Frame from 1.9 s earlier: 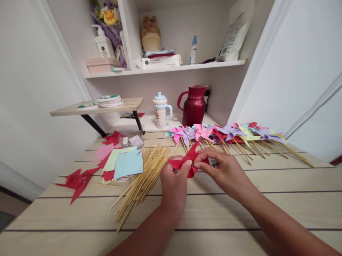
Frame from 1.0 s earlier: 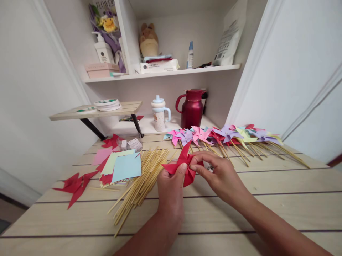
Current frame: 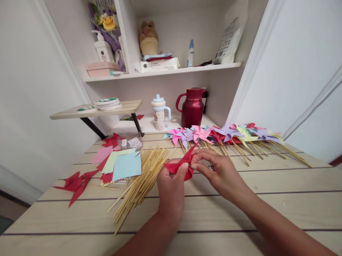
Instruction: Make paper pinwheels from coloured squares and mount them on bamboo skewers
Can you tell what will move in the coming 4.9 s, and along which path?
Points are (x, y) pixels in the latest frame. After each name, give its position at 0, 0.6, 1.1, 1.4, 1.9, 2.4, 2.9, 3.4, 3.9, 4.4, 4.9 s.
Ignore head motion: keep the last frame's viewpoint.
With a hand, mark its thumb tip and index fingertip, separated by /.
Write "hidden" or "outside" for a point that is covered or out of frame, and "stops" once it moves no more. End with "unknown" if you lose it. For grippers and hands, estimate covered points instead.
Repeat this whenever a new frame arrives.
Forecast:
red paper pinwheel: (184, 164) (183, 162) (184, 160) (184, 160) (183, 159) (197, 166) (198, 173) (196, 170) (199, 171) (192, 162) (190, 160)
left hand: (186, 162)/(186, 162) (185, 161)/(186, 161) (185, 161)/(186, 161) (185, 161)/(186, 161) (186, 158)/(185, 157) (183, 165)/(191, 159) (183, 167)/(191, 165) (184, 169)/(194, 168) (185, 169)/(195, 168) (188, 163)/(190, 163) (188, 165)/(191, 167)
right hand: (193, 163)/(194, 169) (192, 161)/(193, 166) (192, 160)/(196, 153) (192, 160)/(190, 150) (190, 162)/(189, 152) (199, 161)/(199, 164) (200, 169)/(200, 172) (203, 164)/(206, 150) (204, 164)/(198, 163) (193, 164)/(195, 165) (192, 167)/(193, 159)

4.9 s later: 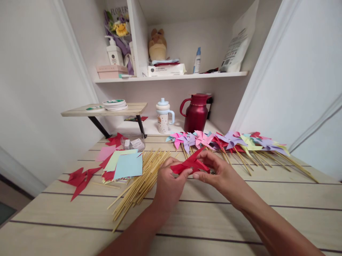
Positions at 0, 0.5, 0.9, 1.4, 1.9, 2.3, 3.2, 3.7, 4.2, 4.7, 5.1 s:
red paper pinwheel: (191, 164) (198, 177) (199, 178) (212, 149) (214, 150) (200, 186) (215, 217) (217, 218) (216, 215) (222, 180) (209, 179)
left hand: (189, 169)/(191, 171) (185, 170)/(194, 170) (185, 171)/(195, 171) (182, 165)/(178, 151) (162, 158)/(165, 155) (120, 185)/(109, 169) (183, 203)/(202, 207) (180, 207)/(201, 208) (176, 209)/(199, 209) (128, 188)/(129, 180) (118, 188)/(122, 188)
right hand: (192, 172)/(194, 163) (200, 170)/(198, 173) (202, 171)/(196, 172) (210, 151)/(208, 150) (214, 151)/(214, 145) (198, 181)/(197, 184) (221, 205)/(211, 209) (215, 204)/(209, 209) (212, 201)/(208, 208) (221, 179)/(227, 184) (211, 178)/(215, 180)

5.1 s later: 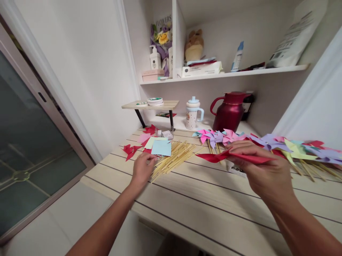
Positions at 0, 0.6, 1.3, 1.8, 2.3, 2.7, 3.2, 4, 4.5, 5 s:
red paper pinwheel: (227, 156) (231, 152) (245, 144) (245, 141) (248, 138) (243, 139) (234, 144) (229, 148) (228, 159) (233, 159)
bamboo skewer: hidden hidden hidden hidden (197, 130) (192, 145) (193, 144) (190, 140) (208, 146) (208, 145)
left hand: (155, 159)/(157, 159) (170, 156)/(169, 160) (178, 146)/(176, 140) (174, 146)/(177, 149) (196, 132)/(196, 133) (199, 139)/(197, 141) (195, 143)/(201, 143) (190, 141)/(195, 139) (198, 150)/(207, 145) (202, 149)/(205, 150)
right hand: (229, 156)/(231, 156) (232, 153)/(237, 154) (248, 145)/(252, 146) (249, 145)/(253, 140) (249, 140)/(253, 134) (245, 142)/(245, 136) (236, 146)/(235, 142) (231, 149)/(233, 148) (231, 157)/(225, 154) (237, 154)/(229, 153)

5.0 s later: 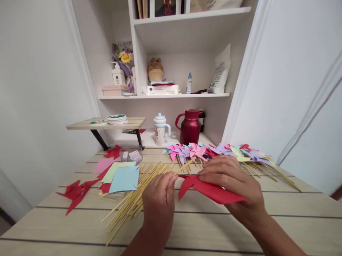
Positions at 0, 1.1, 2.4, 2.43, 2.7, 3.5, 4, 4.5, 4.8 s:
red paper pinwheel: (205, 188) (210, 187) (213, 187) (213, 187) (213, 187) (214, 188) (214, 189) (217, 191) (219, 191)
bamboo skewer: (179, 171) (186, 176) (189, 180) (189, 180) (190, 180) (190, 181) (191, 181) (192, 182) (194, 184)
left hand: (173, 177)/(176, 177) (176, 182)/(181, 175) (173, 185)/(185, 179) (173, 185)/(185, 179) (173, 185)/(186, 178) (176, 187)/(186, 180) (176, 189)/(186, 180) (178, 189)/(186, 180) (179, 189)/(186, 180)
right hand: (208, 181)/(200, 181) (213, 182)/(208, 182) (212, 178)/(209, 180) (212, 178)/(209, 180) (211, 178)/(209, 180) (214, 179)/(210, 180) (214, 180)/(210, 180) (217, 182)/(212, 182) (219, 182)/(212, 183)

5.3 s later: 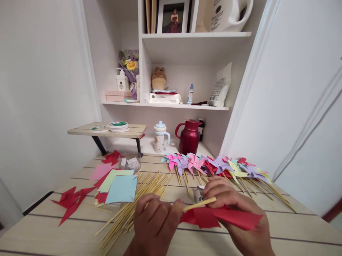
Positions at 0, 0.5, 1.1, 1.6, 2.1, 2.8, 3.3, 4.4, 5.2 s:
red paper pinwheel: (214, 216) (215, 220) (215, 222) (216, 219) (215, 217) (192, 190) (180, 180) (174, 173) (175, 172)
bamboo skewer: (191, 207) (191, 209) (194, 215) (194, 211) (192, 209) (177, 195) (176, 197) (175, 196) (179, 195)
left hand: (175, 213)/(183, 203) (174, 211)/(180, 202) (175, 217)/(183, 206) (178, 212)/(184, 205) (178, 209)/(184, 202) (175, 196)/(182, 195) (179, 194)/(181, 205) (178, 192)/(182, 202) (157, 186)/(158, 174)
right hand: (213, 210)/(213, 211) (212, 212)/(225, 200) (222, 217)/(218, 212) (218, 211)/(217, 208) (216, 211)/(213, 205) (202, 195)/(214, 171) (214, 176)/(214, 165) (171, 205)/(173, 214) (177, 203)/(181, 214)

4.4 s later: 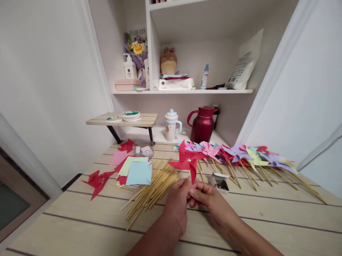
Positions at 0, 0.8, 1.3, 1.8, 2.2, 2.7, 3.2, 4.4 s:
red paper pinwheel: (189, 160) (190, 159) (192, 157) (190, 160) (183, 167) (182, 167) (195, 156) (180, 159)
bamboo skewer: (191, 181) (195, 180) (196, 179) (197, 183) (191, 188) (191, 189) (197, 176) (187, 181)
left hand: (194, 177)/(197, 187) (172, 172)/(173, 161) (176, 173)/(179, 168) (158, 165)/(163, 156) (155, 172)/(170, 157) (156, 172)/(171, 162) (173, 169)/(171, 160) (188, 173)/(189, 181)
right hand: (187, 189)/(189, 197) (194, 188)/(197, 197) (194, 186)/(198, 196) (193, 191)/(199, 200) (190, 199)/(198, 206) (190, 198)/(198, 206) (194, 182)/(198, 192) (191, 185)/(188, 190)

